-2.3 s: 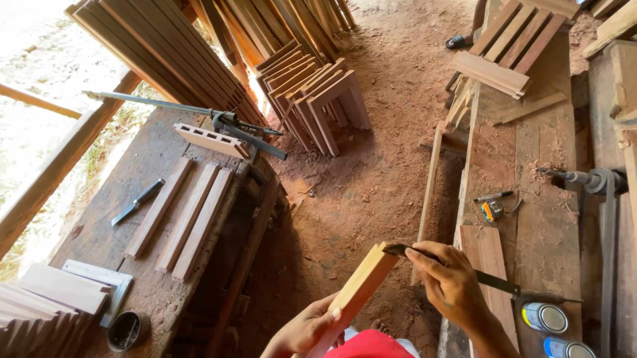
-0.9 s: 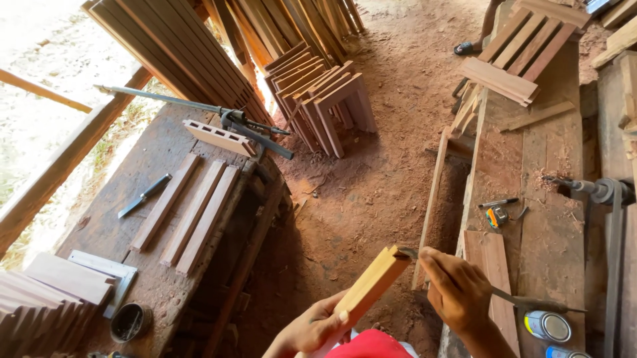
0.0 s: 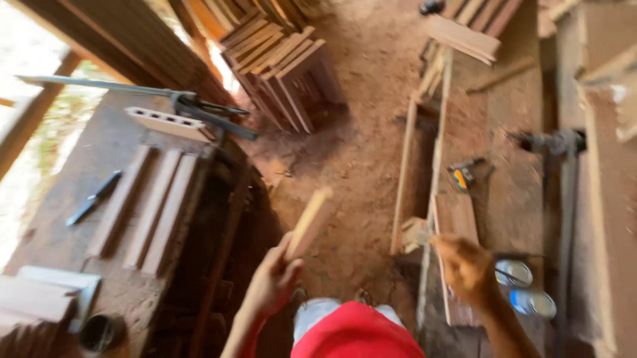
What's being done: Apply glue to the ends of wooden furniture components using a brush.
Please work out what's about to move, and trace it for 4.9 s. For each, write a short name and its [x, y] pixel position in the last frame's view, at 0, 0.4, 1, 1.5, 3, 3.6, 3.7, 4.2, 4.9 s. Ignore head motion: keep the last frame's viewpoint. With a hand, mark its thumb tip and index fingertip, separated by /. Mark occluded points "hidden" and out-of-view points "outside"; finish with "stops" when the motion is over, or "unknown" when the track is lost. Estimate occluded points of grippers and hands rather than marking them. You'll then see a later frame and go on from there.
wooden slat with tenon ends: [294, 249] [225, 256] [236, 255] [215, 268] [220, 256] [239, 248] [241, 249] [233, 254] [199, 271]
thin black glue spreader blade: [468, 261] [499, 329] [492, 326] [486, 317] [309, 289] [323, 270] [330, 259] [321, 266] [337, 270]
left hand: [300, 271]/[292, 243] [236, 270]/[228, 252] [248, 270]/[238, 246] [224, 281]/[214, 255] [198, 254]/[217, 236] [217, 244]/[237, 235] [217, 245]/[238, 235] [209, 252]/[231, 237] [174, 272]/[195, 255]
right hand: [446, 258]/[436, 244] [480, 307]/[476, 293] [469, 303]/[462, 290] [474, 304]/[464, 291] [286, 301]/[274, 290] [299, 284]/[290, 276] [299, 271]/[293, 266] [288, 281]/[284, 278] [307, 282]/[297, 272]

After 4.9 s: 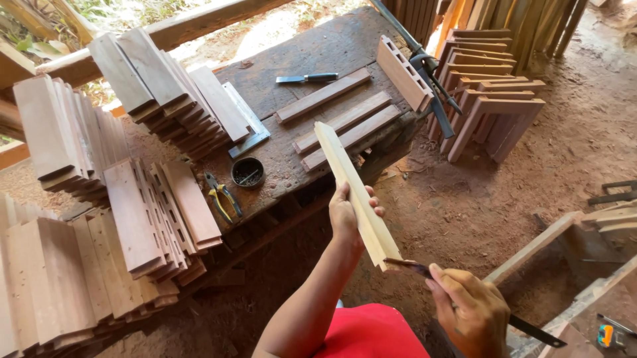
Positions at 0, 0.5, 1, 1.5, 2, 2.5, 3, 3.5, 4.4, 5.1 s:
wooden slat with tenon ends: [356, 197] [371, 204] [365, 163] [371, 180] [385, 192] [392, 194] [386, 194] [395, 207] [376, 191] [373, 182]
thin black glue spreader blade: [476, 300] [456, 294] [492, 297] [488, 299] [466, 301] [474, 295] [477, 296] [491, 304] [480, 299] [467, 306]
left hand: [343, 182]/[364, 184] [356, 188]/[378, 188] [359, 163]/[353, 135] [388, 191]/[377, 172] [385, 187]/[398, 192] [392, 189]/[395, 184] [383, 187]/[391, 187] [394, 198]/[386, 184] [384, 192]/[357, 171] [373, 183]/[369, 164]
right hand: [434, 282]/[437, 270] [429, 280]/[434, 275] [474, 291]/[491, 280] [471, 294]/[478, 277] [440, 291]/[438, 274] [437, 275]/[439, 266] [443, 283]/[451, 272] [448, 278]/[453, 276] [451, 289]/[458, 279] [442, 300]/[439, 284]

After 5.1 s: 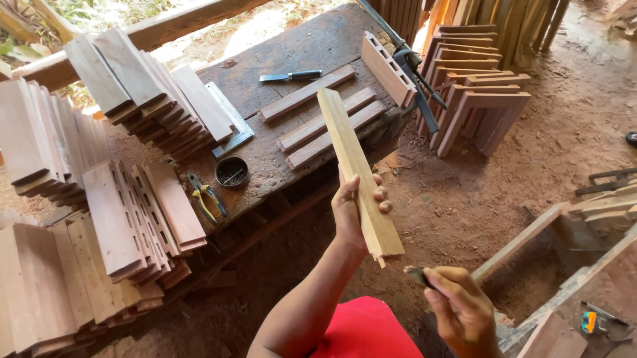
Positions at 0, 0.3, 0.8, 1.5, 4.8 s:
wooden slat with tenon ends: [359, 177] [351, 171] [317, 159] [321, 154] [334, 109]
thin black glue spreader blade: [453, 298] [462, 304] [466, 291] [465, 292] hidden
left hand: [358, 178]/[355, 159] [359, 182]/[335, 150] [338, 185]/[302, 149] [353, 185]/[306, 148] [334, 135]/[329, 121]
right hand: [429, 293]/[426, 277] [420, 288]/[416, 271] [430, 272]/[427, 258] [430, 276]/[427, 262] unknown

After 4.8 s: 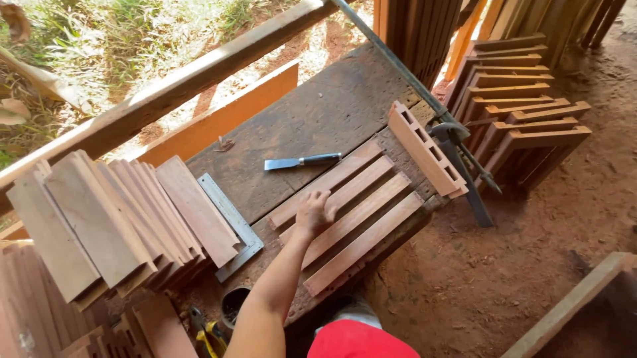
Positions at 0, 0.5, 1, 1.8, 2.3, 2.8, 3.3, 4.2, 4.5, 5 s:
wooden slat with tenon ends: [325, 184] [324, 183] [341, 330] outside outside outside outside outside outside outside
left hand: [335, 208]/[328, 191] [319, 196]/[308, 181] [340, 251]/[320, 236] outside outside outside outside outside outside outside

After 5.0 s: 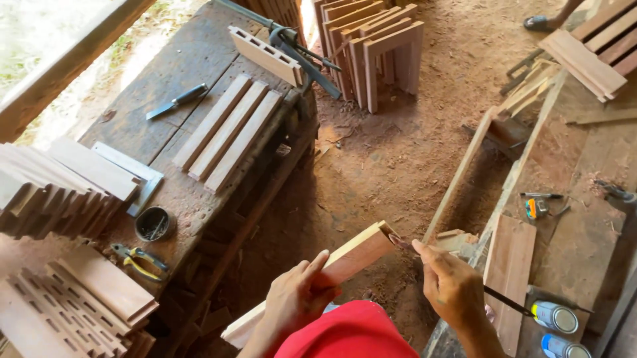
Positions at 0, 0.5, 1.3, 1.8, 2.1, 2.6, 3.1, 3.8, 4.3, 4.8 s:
wooden slat with tenon ends: [317, 280] [304, 283] [300, 289] [303, 296] [305, 295] [313, 286] [320, 292] [310, 293] [305, 290] [310, 293]
thin black glue spreader blade: [460, 276] [453, 275] [447, 278] [442, 267] [444, 276] [462, 283] [463, 269] [490, 244] [408, 260] [407, 258]
left hand: [336, 295]/[327, 254] [326, 280]/[321, 256] [321, 285]/[316, 259] [325, 295]/[319, 268] [322, 295]/[317, 268] [326, 293]/[316, 264] [330, 301]/[323, 269] [325, 300]/[320, 268] [299, 300]/[313, 269] [292, 305]/[313, 303]
right hand: [429, 258]/[422, 241] [421, 259]/[414, 245] [424, 253]/[417, 241] [405, 255]/[400, 240] [405, 256]/[396, 241] [430, 264]/[429, 247] [420, 255]/[416, 245] [460, 224]/[468, 208] [390, 258]/[382, 243] [384, 252]/[375, 238]

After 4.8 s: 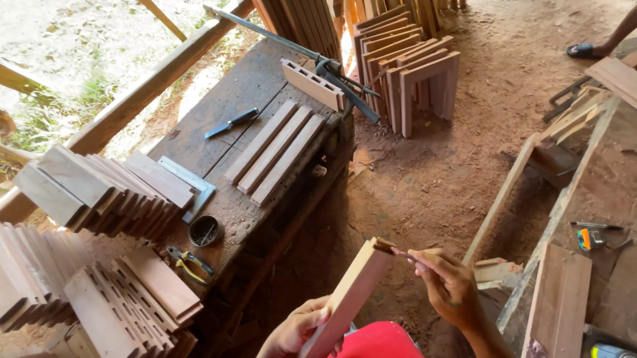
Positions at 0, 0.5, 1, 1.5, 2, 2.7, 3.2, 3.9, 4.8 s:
thin black glue spreader blade: [443, 273] [447, 277] [425, 273] [449, 282] [457, 289] [465, 273] [463, 273] [462, 278] [465, 279]
left hand: [327, 313]/[345, 314] [340, 305]/[348, 279] [339, 310]/[355, 292] [344, 313]/[358, 287] [345, 315]/[364, 299] [338, 304]/[357, 294] [338, 305]/[356, 301] [335, 332]/[362, 290] [331, 331]/[359, 295]
right hand: [419, 266]/[410, 252] [429, 263]/[417, 256] [407, 262]/[405, 247] [426, 275]/[418, 266] [429, 276]/[423, 268] [429, 262]/[424, 252] [422, 263]/[420, 249] [425, 267]/[421, 254] [433, 267]/[424, 254]

